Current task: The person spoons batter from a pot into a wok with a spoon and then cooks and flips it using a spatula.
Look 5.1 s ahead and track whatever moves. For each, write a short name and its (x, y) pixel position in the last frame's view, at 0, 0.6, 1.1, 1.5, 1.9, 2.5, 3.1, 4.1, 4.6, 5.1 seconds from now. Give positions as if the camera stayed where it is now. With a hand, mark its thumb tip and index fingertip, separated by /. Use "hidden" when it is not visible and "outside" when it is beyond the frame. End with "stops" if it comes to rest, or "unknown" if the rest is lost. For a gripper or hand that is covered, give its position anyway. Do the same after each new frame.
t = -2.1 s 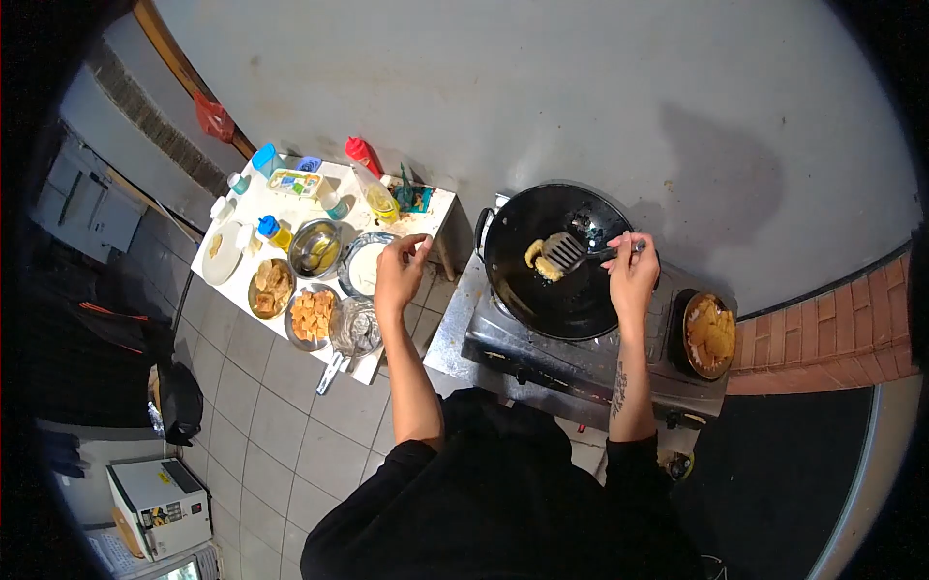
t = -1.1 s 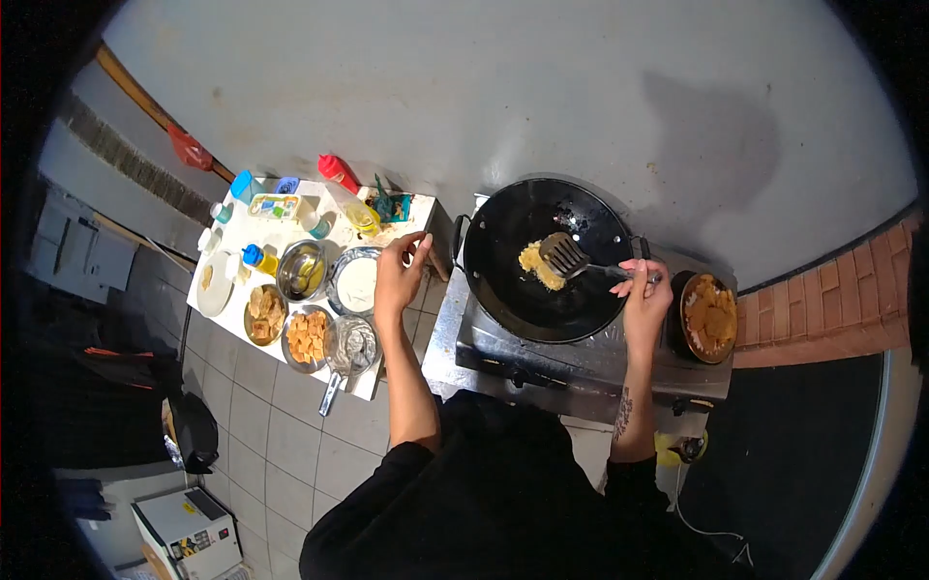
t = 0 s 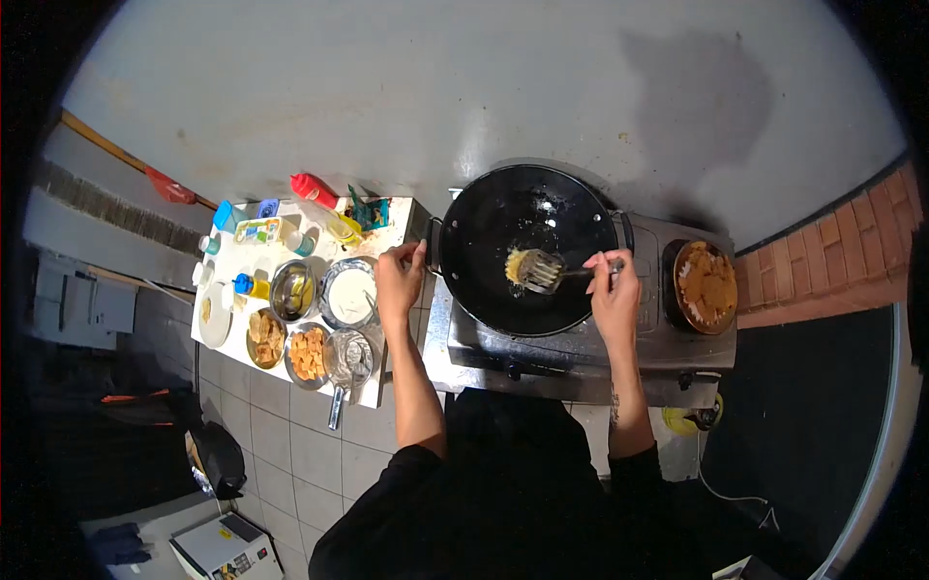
slotted metal spatula: (563, 273) (595, 232) (585, 237) (575, 263) (559, 277) (569, 282) (560, 281) (555, 275) (566, 277) (571, 250)
larger golden batter fritter: (517, 265) (519, 254) (519, 254) (519, 254) (519, 254) (528, 244) (527, 241) (524, 243) (524, 244) (515, 244)
smaller golden batter fritter: hidden (560, 251) (553, 260) (534, 287) (525, 295) (526, 276) (518, 258) (519, 263) stops
right hand: (595, 258)/(596, 263) (625, 229)/(622, 225) (606, 243)/(606, 239) (611, 266)/(608, 266) (595, 286)/(595, 280) (599, 288)/(599, 283) (592, 275)/(594, 277) (563, 312)/(565, 303) (583, 328)/(583, 318) (590, 268)/(589, 260)

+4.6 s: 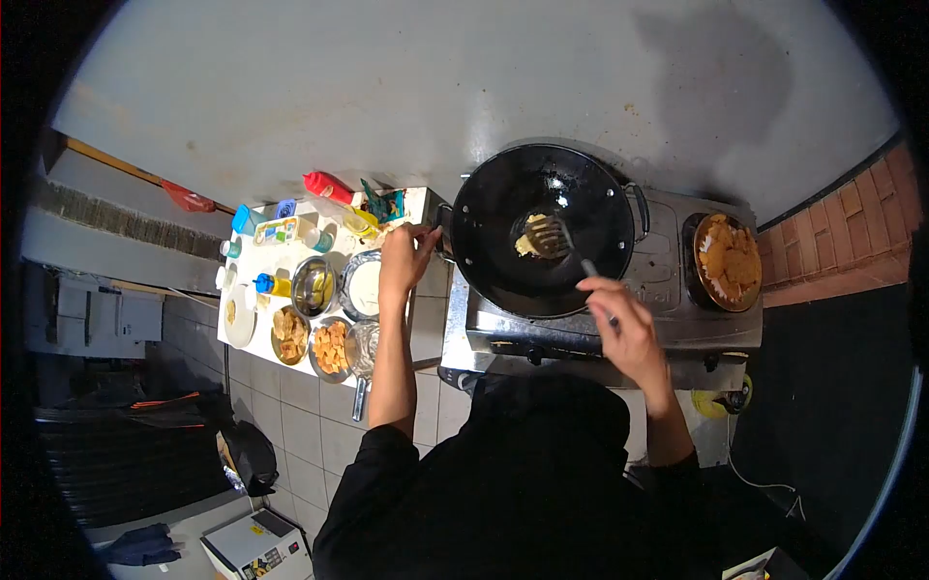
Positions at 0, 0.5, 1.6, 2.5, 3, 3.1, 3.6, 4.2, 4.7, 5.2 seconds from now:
slotted metal spatula: (573, 254) (580, 226) (587, 260) (579, 253) (593, 245) (588, 248) (578, 251) (580, 251) (590, 235) (589, 224)
smaller golden batter fritter: (524, 246) (528, 248) (530, 265) (540, 262) (541, 257) (537, 257) (523, 259) (527, 252) stops
right hand: (594, 307)/(593, 296) (601, 244)/(600, 236) (618, 270)/(618, 265) (600, 259)/(602, 253) (606, 261)/(609, 254) (602, 261)/(606, 254) (599, 263)/(602, 258) (601, 268)/(604, 261) (612, 245)/(614, 240) (610, 224)/(611, 217)

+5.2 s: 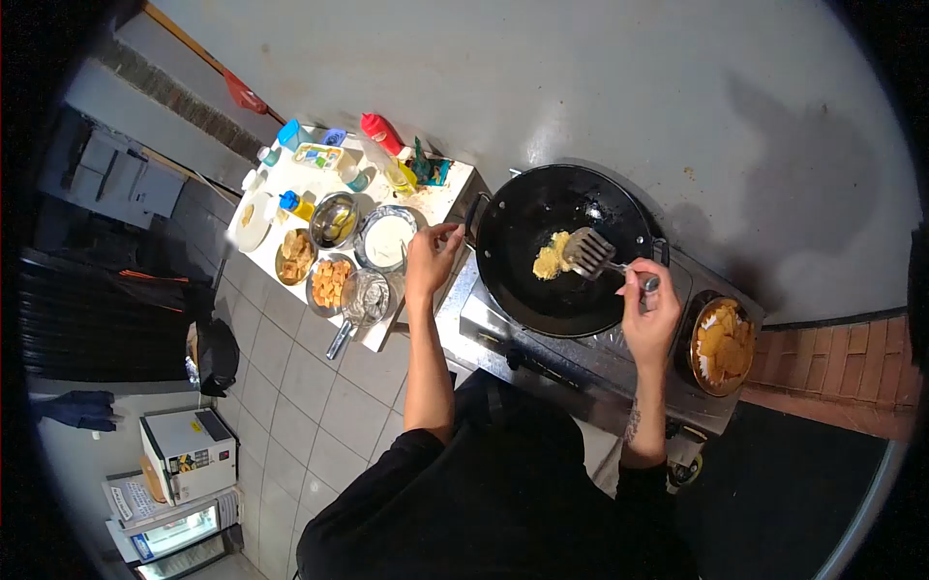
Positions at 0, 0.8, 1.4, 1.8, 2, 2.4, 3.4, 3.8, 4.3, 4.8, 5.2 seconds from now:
slotted metal spatula: (610, 265) (577, 266) (616, 252) (578, 253) (581, 252) (569, 258) (572, 274) (566, 277) (573, 267) (579, 255) (601, 277)
larger golden batter fritter: (560, 245) (560, 245) (560, 245) (524, 235) (522, 231) (516, 235) (528, 254) (528, 252) stops
smaller golden batter fritter: (547, 264) (547, 264) (547, 264) (521, 264) (526, 266) (530, 254) (554, 248) (555, 247) (567, 244) (558, 245) (557, 249)
left hand: (463, 230)/(454, 228) (466, 216)/(459, 220) stops
right hand: (629, 274)/(632, 268) (605, 271)/(605, 268) (630, 262)/(631, 254) (614, 256)/(614, 254) (618, 258)/(617, 255) (605, 269)/(606, 263) (603, 278)/(605, 275) (594, 280)/(596, 275) (600, 269)/(602, 265) (599, 275)/(602, 266) (610, 281)/(616, 276)

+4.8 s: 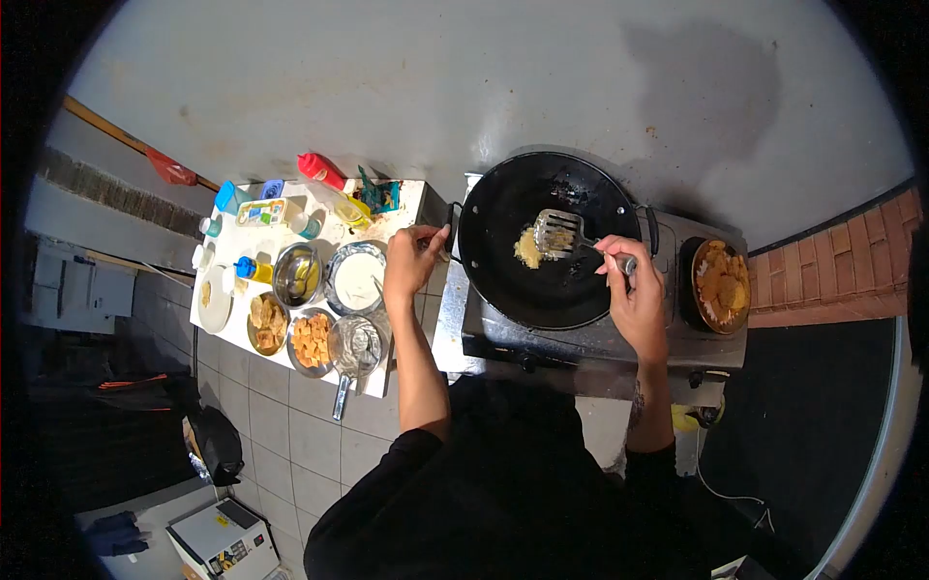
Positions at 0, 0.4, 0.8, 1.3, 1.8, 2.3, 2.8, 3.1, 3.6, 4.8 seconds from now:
slotted metal spatula: (584, 242) (608, 257) (596, 257) (599, 265) (597, 265) (592, 262) (598, 258) (596, 259) (608, 257) (614, 306)
smaller golden batter fritter: (557, 238) (557, 242) (555, 241) (555, 254) (552, 256) (549, 252) (555, 253) (553, 254) (562, 252) (565, 287)
right hand: (608, 257)/(609, 247) (619, 259)/(623, 252) (621, 250)/(625, 247) (625, 253)/(626, 251) (626, 250)/(626, 248) (618, 244)/(621, 243) (623, 237)/(626, 239) (626, 236)/(628, 236) (632, 250)/(632, 246) (662, 364)/(652, 364)

